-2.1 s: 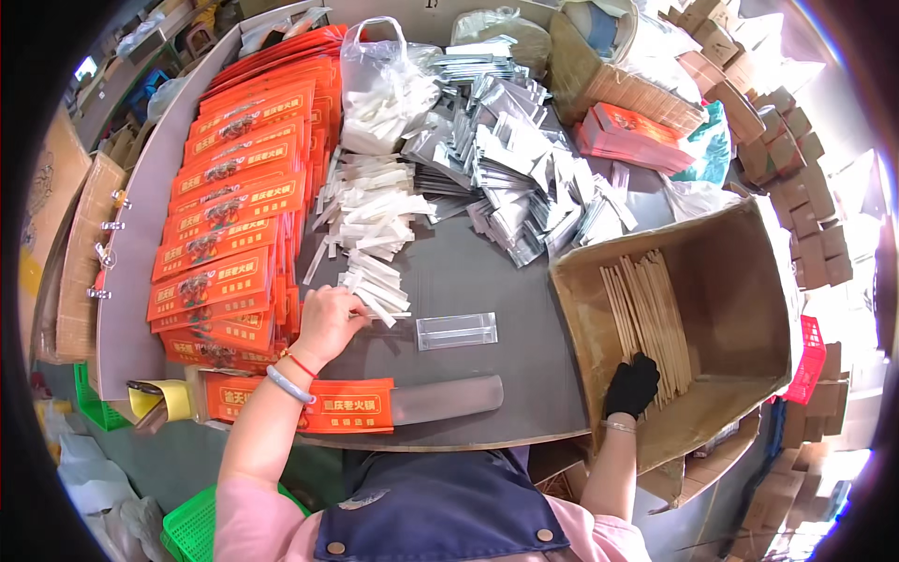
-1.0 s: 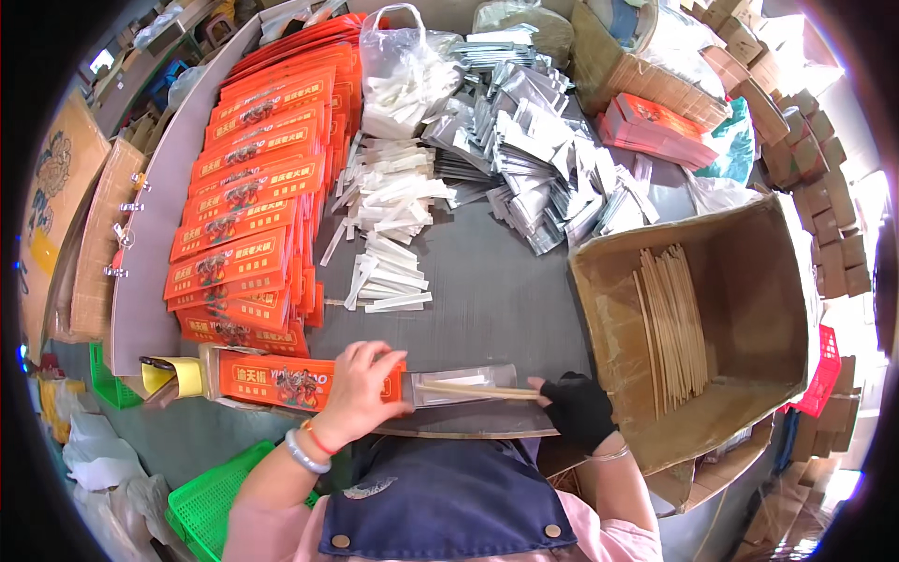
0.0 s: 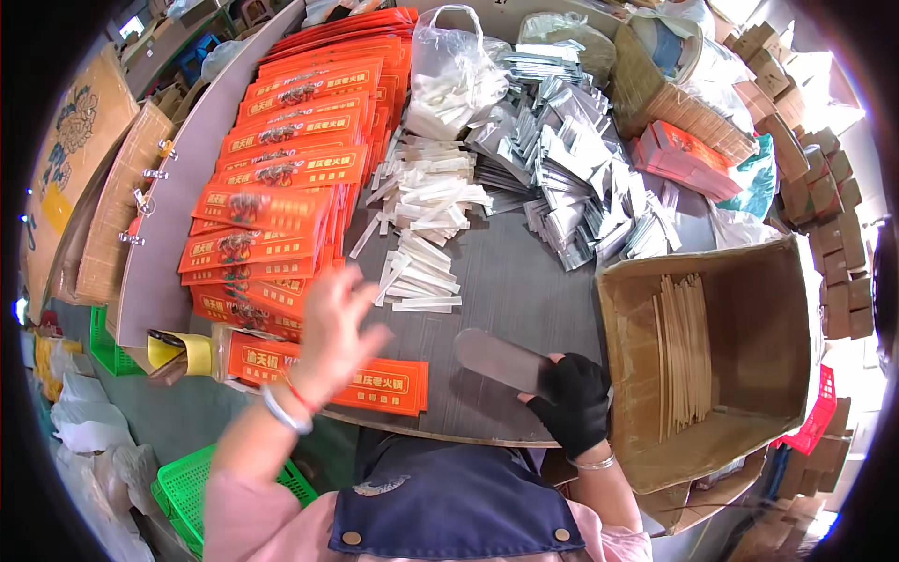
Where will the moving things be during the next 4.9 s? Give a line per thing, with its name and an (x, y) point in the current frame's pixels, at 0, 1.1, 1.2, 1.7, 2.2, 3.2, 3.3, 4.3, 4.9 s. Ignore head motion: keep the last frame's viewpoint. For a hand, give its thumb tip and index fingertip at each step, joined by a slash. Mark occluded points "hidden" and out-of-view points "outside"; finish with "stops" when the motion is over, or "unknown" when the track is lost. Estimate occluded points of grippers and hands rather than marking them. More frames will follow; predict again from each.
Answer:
flat metal guide blade: (514, 365) (477, 387) stops
pair of wooden chopsticks: hidden hidden hidden hidden hidden (695, 357) (688, 346) (498, 375) hidden
silver foil wipe packet: hidden hidden hidden hidden (488, 347) (491, 327) (496, 326) (462, 379) hidden
heap of silver foil packets: (569, 176) (575, 175) (566, 179) (522, 242) stops
left hand: (388, 341)/(377, 297) (417, 321)/(415, 315) (417, 318)/(414, 315) (422, 321)/(418, 318) (487, 332)/(478, 327) (475, 333)/(471, 328) (476, 348)/(472, 341) (434, 407)/(434, 361) (435, 400)/(449, 380)
right hand: (525, 399)/(552, 362) (603, 199)/(615, 205) (592, 204)/(600, 212) (568, 313)/(572, 297) (655, 378)/(666, 379) (669, 376)/(669, 370) (659, 375)/(656, 369) (507, 383)/(486, 369) (478, 400)/(494, 355)

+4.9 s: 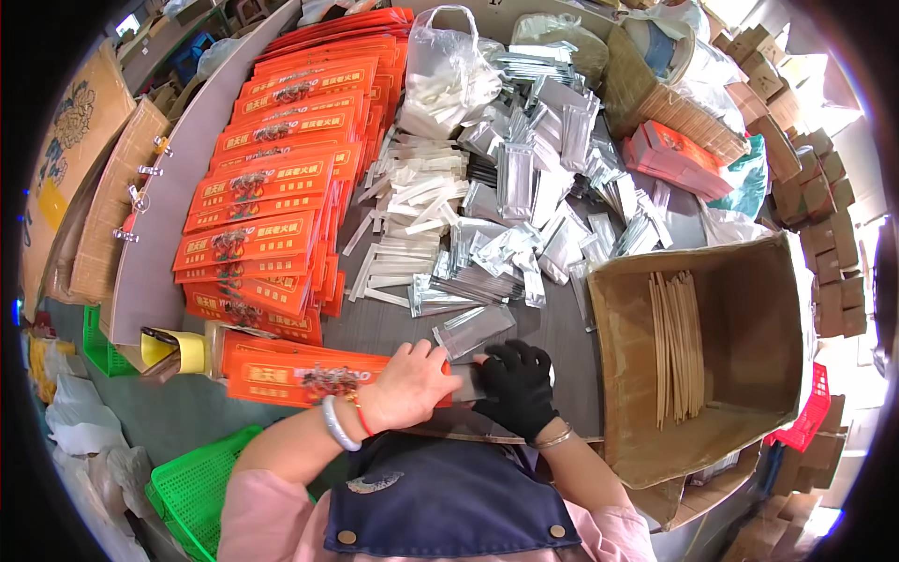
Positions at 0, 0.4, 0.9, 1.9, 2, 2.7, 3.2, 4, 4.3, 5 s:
flat metal guide blade: (475, 381) (502, 376) (475, 383) (479, 381) (479, 381) (479, 381) (475, 372) (445, 386) (490, 382) (490, 382)
orange printed chopstick sleeve: (337, 381) (260, 203) (260, 203) (260, 203) (260, 203) (260, 203) (260, 203) hidden hidden hidden
orange printed chopstick sleeve: hidden (316, 369) (326, 362) (317, 371) (317, 371) (333, 373) (303, 329) (265, 170) stops
pair of wooden chopsticks: hidden hidden hidden (638, 346) (635, 345) (473, 377) hidden hidden hidden hidden
silver foil wipe packet: hidden hidden hidden (484, 330) (487, 330) (447, 379) hidden hidden hidden hidden
left hand: (432, 395)/(446, 376) (409, 373)/(380, 320) (413, 377)/(393, 324) (461, 341)/(458, 328) (464, 343)/(460, 330) (430, 408)/(438, 360) (403, 374)/(412, 361) (410, 346)/(397, 306) (390, 290)/(389, 285) (498, 255)/(493, 244)
right hand: (475, 396)/(492, 351) (508, 403)/(533, 364) (437, 405)/(454, 358) (634, 394)/(640, 395) (638, 393)/(644, 393) (505, 388)/(506, 372) (486, 404)/(503, 360) (455, 400)/(469, 355) (649, 375)/(667, 368) (663, 385)/(665, 383)

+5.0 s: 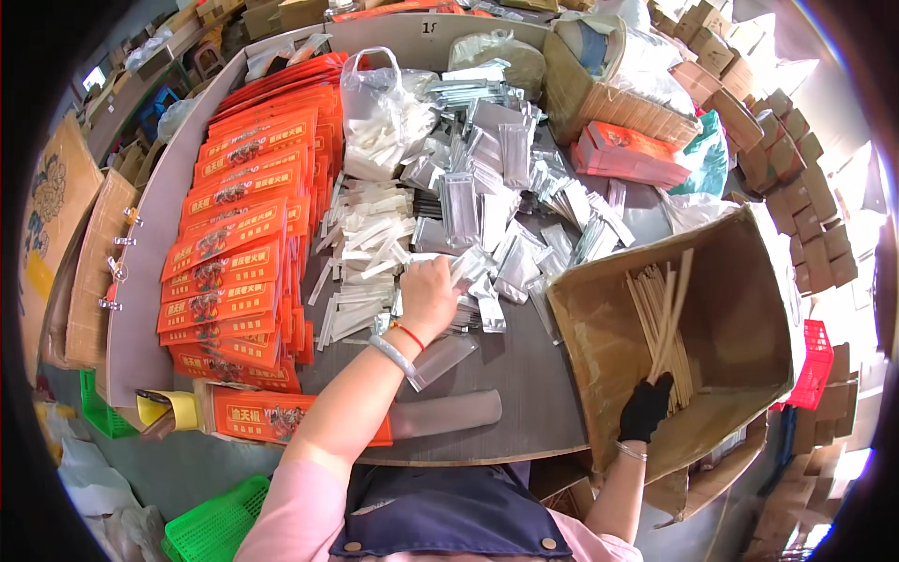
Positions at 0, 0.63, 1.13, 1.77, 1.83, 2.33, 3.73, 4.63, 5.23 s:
orange printed chopstick sleeve: (295, 419) (305, 418) (306, 415) (309, 415) (315, 415) (323, 414) (217, 286) stops
pair of wooden chopsticks: (669, 323) (472, 418) (472, 409) (467, 406) (455, 405) hidden hidden hidden hidden
pair of wooden chopsticks: hidden hidden hidden hidden hidden hidden hidden (653, 318) (486, 417)
silver foil wipe packet: (466, 268) (439, 412) (428, 410) (425, 409) hidden hidden hidden hidden hidden
silver foil wipe packet: hidden hidden hidden hidden hidden hidden hidden (488, 310) (442, 414)
left hand: (452, 284)/(446, 274) (394, 440)/(389, 399) (398, 439)/(392, 395) (406, 440)/(402, 395) (414, 440)/(411, 395) (416, 423)/(427, 388) (345, 328)/(342, 325) (474, 329)/(472, 326) (399, 441)/(393, 400)
right hand: (644, 379)/(647, 377) (524, 420)/(514, 403) (512, 412)/(502, 398) (510, 408)/(503, 395) (478, 414)/(473, 399) (438, 425)/(445, 387) (634, 359)/(655, 353) (646, 364)/(648, 365) (518, 418)/(507, 404)

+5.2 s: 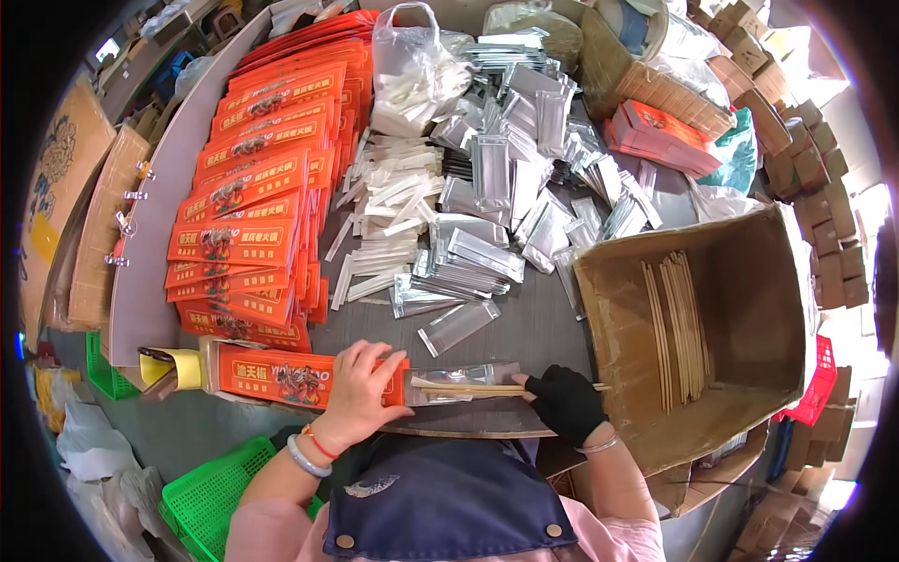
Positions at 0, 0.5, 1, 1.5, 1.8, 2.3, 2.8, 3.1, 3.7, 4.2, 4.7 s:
flat metal guide blade: (475, 381) (475, 381) (475, 346) (465, 389) (438, 382) (467, 380) (467, 380) (467, 380) (467, 380) (467, 380) (477, 363)
orange printed chopstick sleeve: (312, 381) (335, 381) (263, 286) (224, 258) stops
pair of wooden chopsticks: (499, 389) (457, 372) hidden hidden hidden hidden hidden hidden hidden hidden hidden
pair of wooden chopsticks: hidden hidden hidden hidden hidden hidden hidden hidden (596, 331) (481, 388) hidden
silver foil wipe packet: hidden hidden hidden hidden hidden (486, 255) (486, 255) (479, 250) (479, 257) (447, 382) hidden
pile of wooden chopsticks: (677, 329) (677, 329) (677, 329) (677, 329) (677, 329) (675, 313) (634, 319) (640, 328) stops
left hand: (409, 410)/(405, 366) (432, 396)/(436, 353) (336, 311)/(344, 299) (406, 387)/(366, 335) (404, 379)/(376, 327) (358, 294)/(354, 291) (429, 282)/(428, 277) (468, 260)/(466, 245) (469, 279)/(464, 260) (413, 411)/(411, 363) (426, 391)/(438, 361)
right hand: (532, 392)/(521, 377) (459, 387)/(463, 366) (502, 388)/(522, 349) (512, 414)/(519, 369) (451, 407)/(452, 356) (669, 324)/(695, 326) (629, 355)/(656, 348) (609, 381)/(619, 380) (609, 382)/(620, 376) (508, 394)/(502, 377) (445, 396)/(453, 352)

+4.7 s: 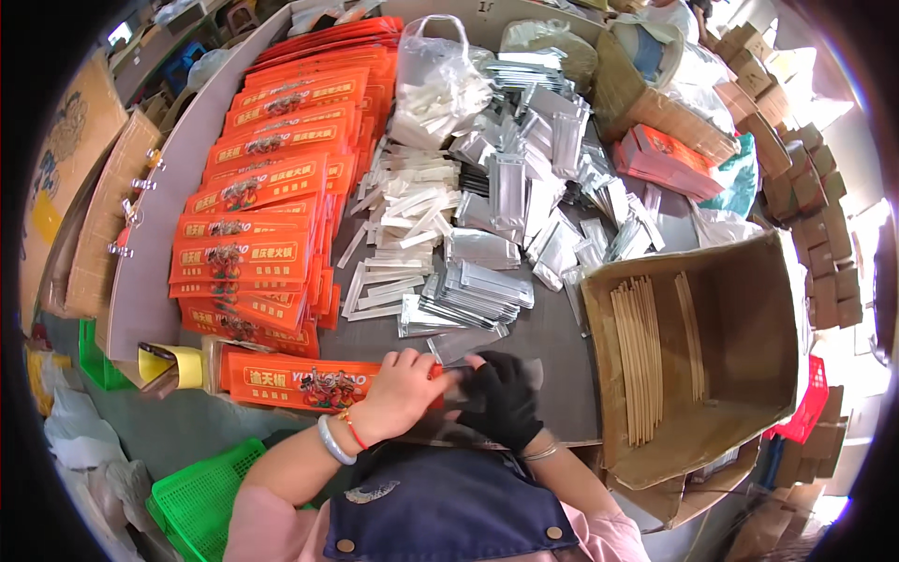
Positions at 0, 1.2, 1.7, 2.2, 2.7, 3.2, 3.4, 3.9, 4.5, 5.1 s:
flat metal guide blade: (492, 377) (442, 398) (481, 389) (481, 389) (481, 389) (481, 389) (481, 389) (470, 382) (484, 402) (477, 405)
orange printed chopstick sleeve: (334, 386) (239, 238) (239, 238) (239, 238) (239, 238) (239, 238) (239, 238) (239, 238) hidden hidden
orange printed chopstick sleeve: hidden (317, 379) (320, 384) (320, 384) (320, 384) (323, 385) (337, 389) (298, 351) (237, 238) (237, 238)
pair of wooden chopsticks: hidden hidden hidden (617, 346) (630, 332) (495, 400) (470, 386) hidden hidden hidden
silver foil wipe packet: hidden hidden (501, 283) (499, 287) (503, 293) (460, 389) (452, 390) hidden hidden hidden
left hand: (436, 401)/(451, 372) (414, 396)/(385, 342) (387, 300)/(386, 298) (486, 297)/(479, 276) (487, 300)/(487, 285) (418, 416)/(421, 371) (434, 418)/(441, 370) (401, 379)/(421, 367) (421, 397)/(385, 342) (421, 400)/(381, 340)
right hand: (455, 407)/(466, 364) (442, 424)/(453, 380) (627, 404)/(639, 397) (622, 404)/(629, 400) (630, 389)/(637, 378) (541, 405)/(533, 389) (503, 390)/(504, 373) (489, 412)/(506, 369) (501, 426)/(516, 383) (499, 424)/(515, 383)

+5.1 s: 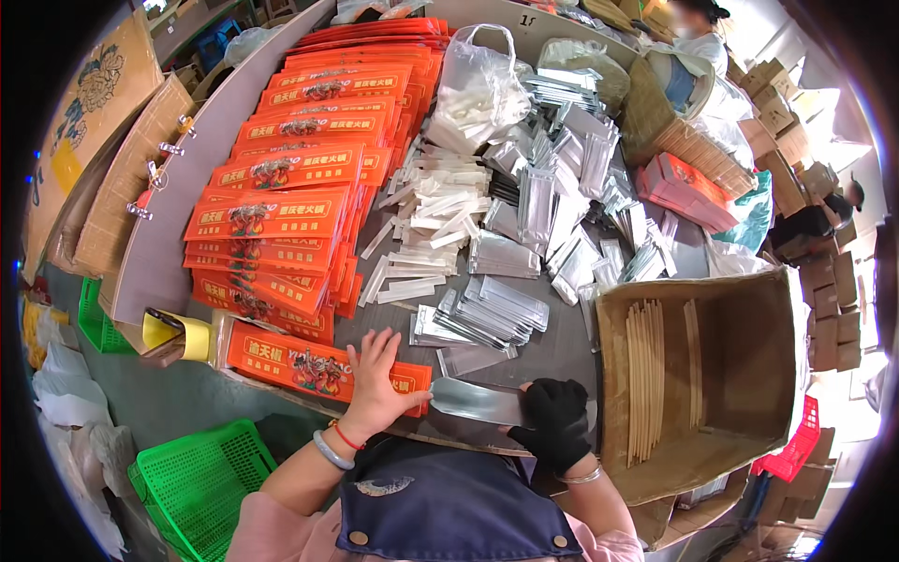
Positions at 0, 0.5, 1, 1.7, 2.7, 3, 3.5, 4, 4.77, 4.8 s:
flat metal guide blade: (496, 405) (528, 399) (528, 399) (528, 399) (528, 399) (497, 378) (498, 404) (474, 397) stops
orange printed chopstick sleeve: (324, 368) (330, 372) (330, 372) (330, 372) (350, 376) (306, 300) (258, 224) stops
pair of wooden chopsticks: hidden hidden (621, 363) (663, 371) hidden hidden hidden hidden hidden hidden
left hand: (429, 398)/(396, 335) (394, 300)/(392, 288) (415, 287)/(413, 285) (495, 314)/(492, 294) (452, 409)/(469, 368) (404, 354)/(412, 347) (426, 396)/(396, 339) (403, 309)/(400, 293) (489, 314)/(491, 295) (490, 312)/(492, 293)
right hand: (504, 429)/(525, 391) (565, 389)/(591, 374) (624, 409)/(632, 407) (637, 394)/(633, 387) (464, 410)/(480, 383) (502, 416)/(523, 380) (511, 428)/(534, 389) (571, 395)/(593, 377) (614, 418)/(624, 416) (613, 419)/(622, 417)

